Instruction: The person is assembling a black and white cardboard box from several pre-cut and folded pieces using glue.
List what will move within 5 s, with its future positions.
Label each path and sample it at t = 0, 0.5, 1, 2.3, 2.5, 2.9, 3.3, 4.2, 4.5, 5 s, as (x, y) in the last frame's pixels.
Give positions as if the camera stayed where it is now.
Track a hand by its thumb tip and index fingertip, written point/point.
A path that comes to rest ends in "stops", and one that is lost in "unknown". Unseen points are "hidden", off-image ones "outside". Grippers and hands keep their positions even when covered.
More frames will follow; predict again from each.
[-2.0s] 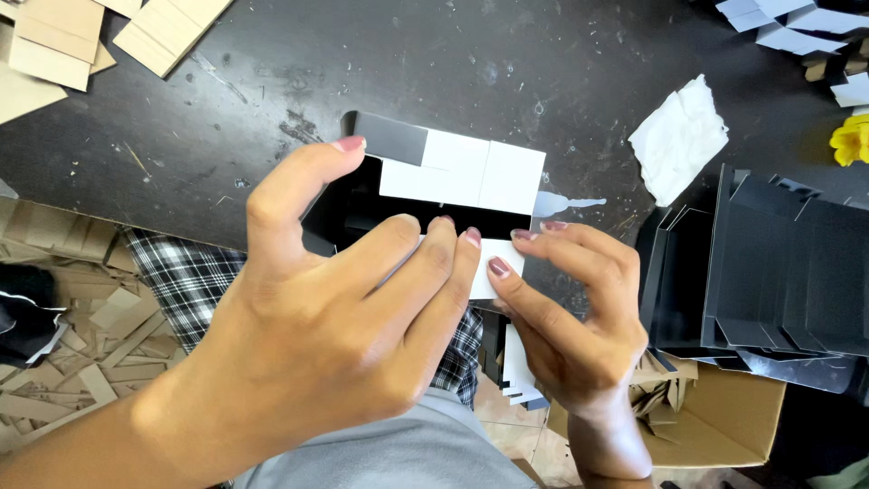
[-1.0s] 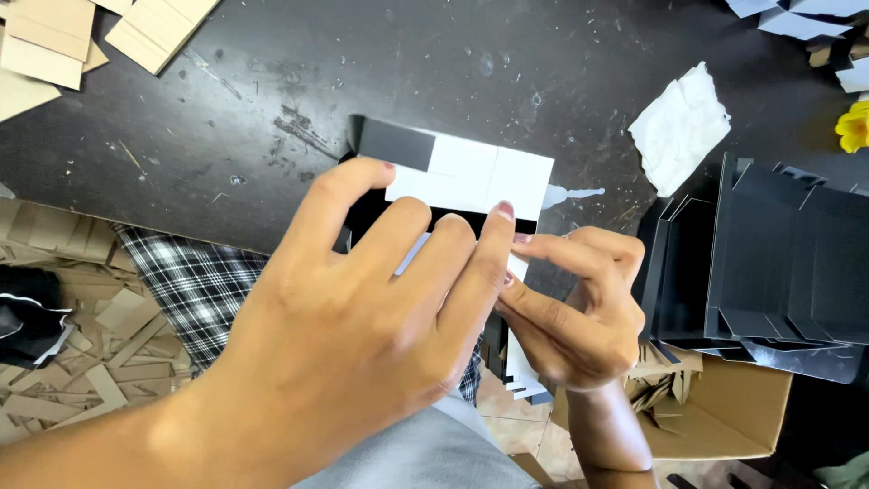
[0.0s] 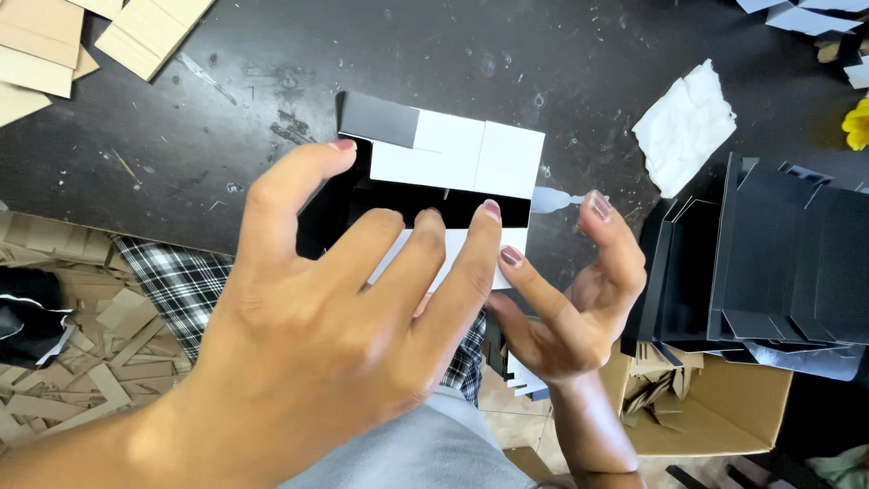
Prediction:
black and white cardboard box: (434, 194) (429, 188) (415, 189) (413, 187) (416, 191) (416, 194) (418, 197) (412, 196) (410, 197) (406, 205)
small plastic glue bottle: (554, 200) (554, 200) (554, 200) (583, 229) (567, 273) (525, 287) (519, 287) (536, 288) (561, 282) (590, 189)
left hand: (460, 241)/(482, 211) (446, 231)/(489, 196) (375, 353)/(318, 214) (392, 305)/(391, 231) (385, 295)/(390, 236) (380, 287)/(391, 238) (376, 274)/(389, 242) (384, 295)/(386, 237) (383, 297)/(383, 238) (369, 313)/(372, 242)
right hand: (494, 293)/(510, 257) (474, 281)/(486, 263) (466, 280)/(470, 251) (566, 231)/(588, 213) (568, 258)/(590, 254) (560, 281)/(555, 278) (552, 282)/(547, 281) (572, 280)/(567, 278) (595, 267)/(597, 269) (570, 197)/(589, 185)

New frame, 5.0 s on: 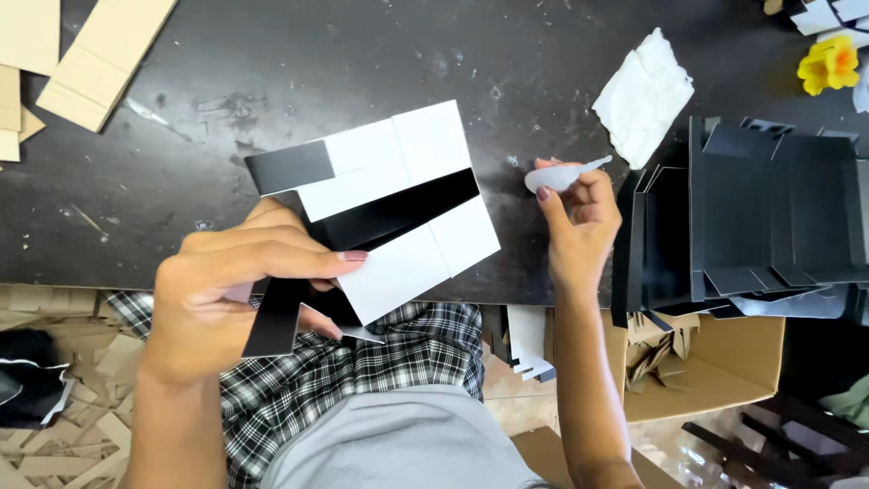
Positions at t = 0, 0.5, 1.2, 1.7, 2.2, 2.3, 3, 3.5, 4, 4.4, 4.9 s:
black and white cardboard box: (373, 224) (370, 223) (361, 238) (374, 224) (375, 214) (374, 214) (378, 219) (385, 222) (387, 223) (393, 222) (395, 244)
small plastic glue bottle: (558, 177) (550, 174) (528, 187) stops
left hand: (353, 334)/(344, 266) (341, 331)/(340, 263) (339, 339)/(341, 279) (318, 321)/(226, 305) (319, 314)/(296, 301) (319, 318)/(300, 301) (329, 320)/(314, 304) (337, 312)/(322, 295) (340, 310)/(324, 292) (352, 320)/(316, 291) (364, 328)/(383, 182)
right hand: (541, 186)/(557, 173) (544, 204)/(578, 171) (421, 302)/(424, 256) (416, 295)/(430, 251) (399, 302)/(409, 257) (392, 303)/(404, 264) (392, 317)/(389, 295) (395, 316)/(392, 300) (397, 297)/(385, 298) (392, 297)/(377, 305) (432, 312)/(404, 315)

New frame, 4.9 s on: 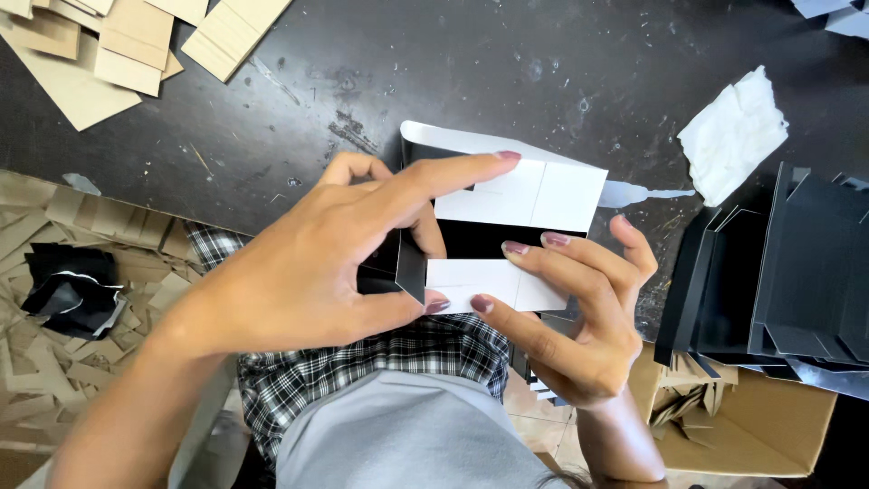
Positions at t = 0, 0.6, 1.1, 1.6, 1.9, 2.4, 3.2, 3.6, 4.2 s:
black and white cardboard box: (489, 228) (502, 228) (497, 225) (496, 231) (479, 230) (471, 220) (420, 172) (401, 172) (392, 203)
left hand: (443, 302)/(498, 166) (476, 307)/(526, 203) (493, 318)/(524, 204) (458, 291)/(484, 201) (482, 275)/(502, 221) (489, 276)/(498, 256) (465, 277)/(466, 293) (468, 287)/(445, 258) (381, 268)/(337, 201)
right hand: (509, 301)/(479, 299) (531, 304)/(496, 302) (509, 308)/(531, 299) (582, 303)/(621, 273) (579, 295)/(617, 256) (571, 288)/(600, 261) (488, 260)/(471, 222) (526, 186)/(502, 132) (512, 281)/(514, 243)

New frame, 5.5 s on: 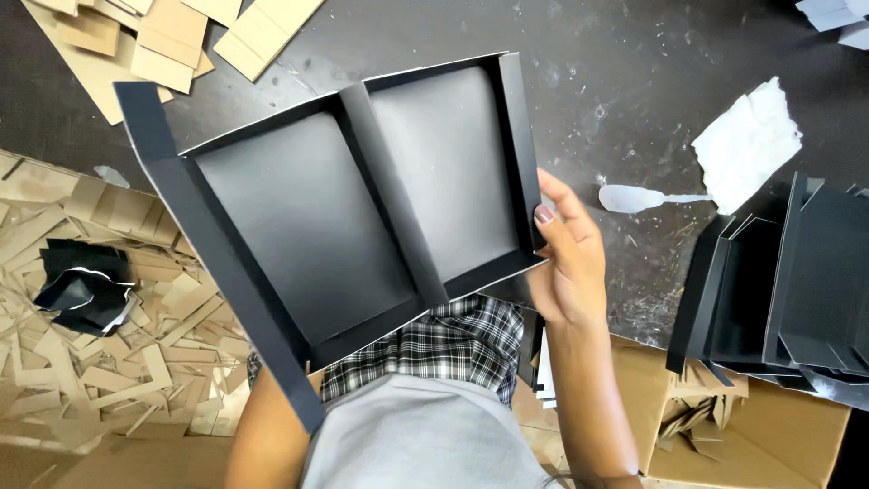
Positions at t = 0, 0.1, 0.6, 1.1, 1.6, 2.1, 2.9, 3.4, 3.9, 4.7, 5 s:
black and white cardboard box: (373, 204) (379, 196) (402, 193) (400, 207) (422, 183) (350, 163) (378, 166) (372, 155) (439, 159) (430, 172) (426, 169)
left hand: (328, 267)/(344, 264) (314, 270)/(330, 266) (312, 242)/(336, 232) (323, 250)/(362, 226) (326, 268)/(371, 223) (216, 223)/(263, 158) (245, 210)/(278, 150) (251, 208)/(291, 145) (385, 256)/(370, 202) (463, 309)/(346, 172) (473, 303)/(342, 177)
right hand: (540, 212)/(535, 176) (543, 197)/(565, 149) (455, 240)/(485, 183) (460, 244)/(470, 197) (466, 211)/(475, 163) (520, 414)/(515, 416) (396, 322)/(394, 290) (465, 400)/(443, 351) (509, 332)/(507, 294) (493, 294)/(489, 275) (503, 274)/(503, 270)

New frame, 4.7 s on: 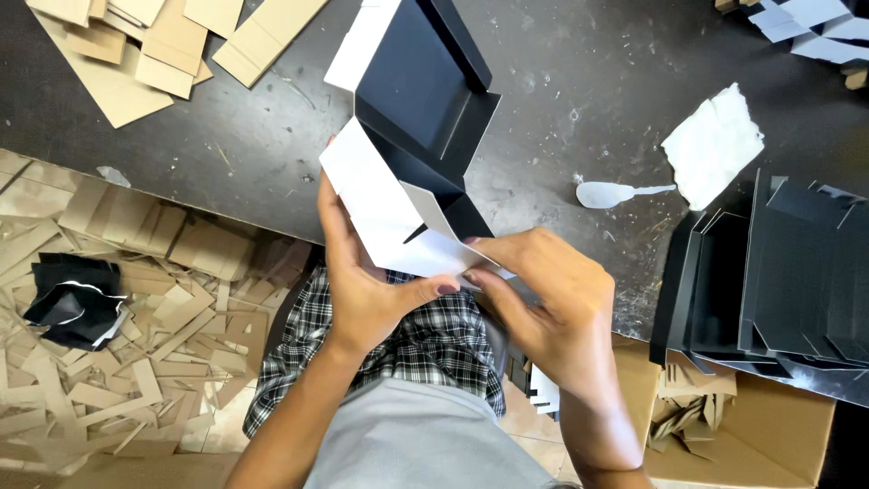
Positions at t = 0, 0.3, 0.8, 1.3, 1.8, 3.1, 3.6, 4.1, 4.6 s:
black and white cardboard box: (411, 156) (408, 154) (402, 150) (409, 155) (397, 150) (409, 142) (441, 165) (472, 180) (468, 179)
left hand: (445, 284)/(335, 162) (454, 277)/(331, 165) (456, 278)/(336, 171) (478, 284)/(348, 176) (444, 261)/(316, 154) (469, 282)/(325, 162) (475, 309)/(364, 171) (473, 322)/(385, 171) (473, 301)/(383, 173)
right hand: (473, 267)/(468, 250) (482, 249)/(481, 246) (480, 253)/(479, 240) (507, 257)/(482, 249) (481, 259)/(480, 247) (500, 255)/(506, 264) (535, 288)/(522, 311) (523, 282)/(521, 308) (512, 301)/(498, 281)

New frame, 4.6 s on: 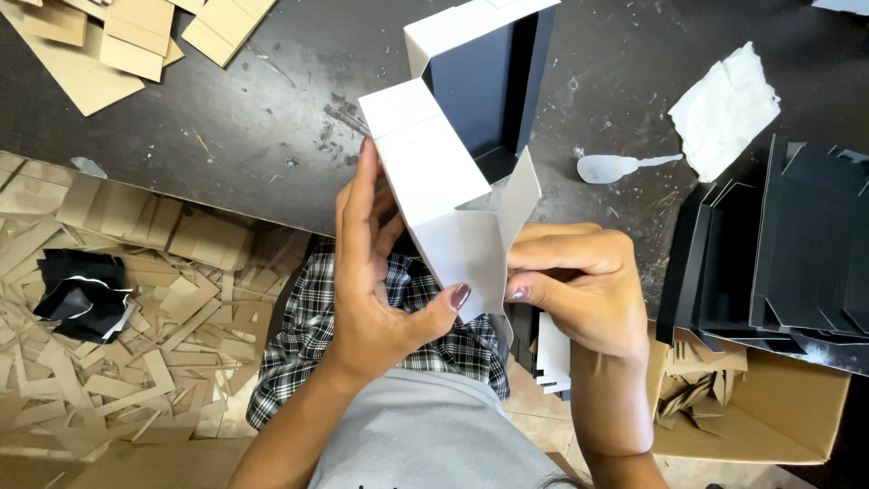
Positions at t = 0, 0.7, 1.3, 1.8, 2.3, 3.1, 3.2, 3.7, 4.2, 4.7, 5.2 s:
black and white cardboard box: (455, 156) (457, 151) (384, 137) (363, 151) (415, 130) (412, 133) (427, 130) (447, 126) (413, 148) (387, 173) (327, 136)
left hand: (462, 287)/(363, 153) (485, 280)/(363, 166) (471, 273)/(293, 200) (464, 286)/(271, 221) (454, 279)/(312, 146) (432, 201)/(409, 222) (409, 199)/(391, 248) (417, 211)/(413, 238) (378, 281)/(319, 158) (396, 383)/(422, 249) (436, 231)/(446, 212)
right hand: (506, 286)/(492, 264) (513, 264)/(517, 272) (508, 257)/(518, 278) (502, 262)/(496, 245) (500, 275)/(491, 263) (445, 246)/(451, 245) (449, 251)/(450, 248) (452, 242)/(439, 250) (500, 259)/(504, 265) (510, 272)/(508, 278) (658, 230)/(692, 225)

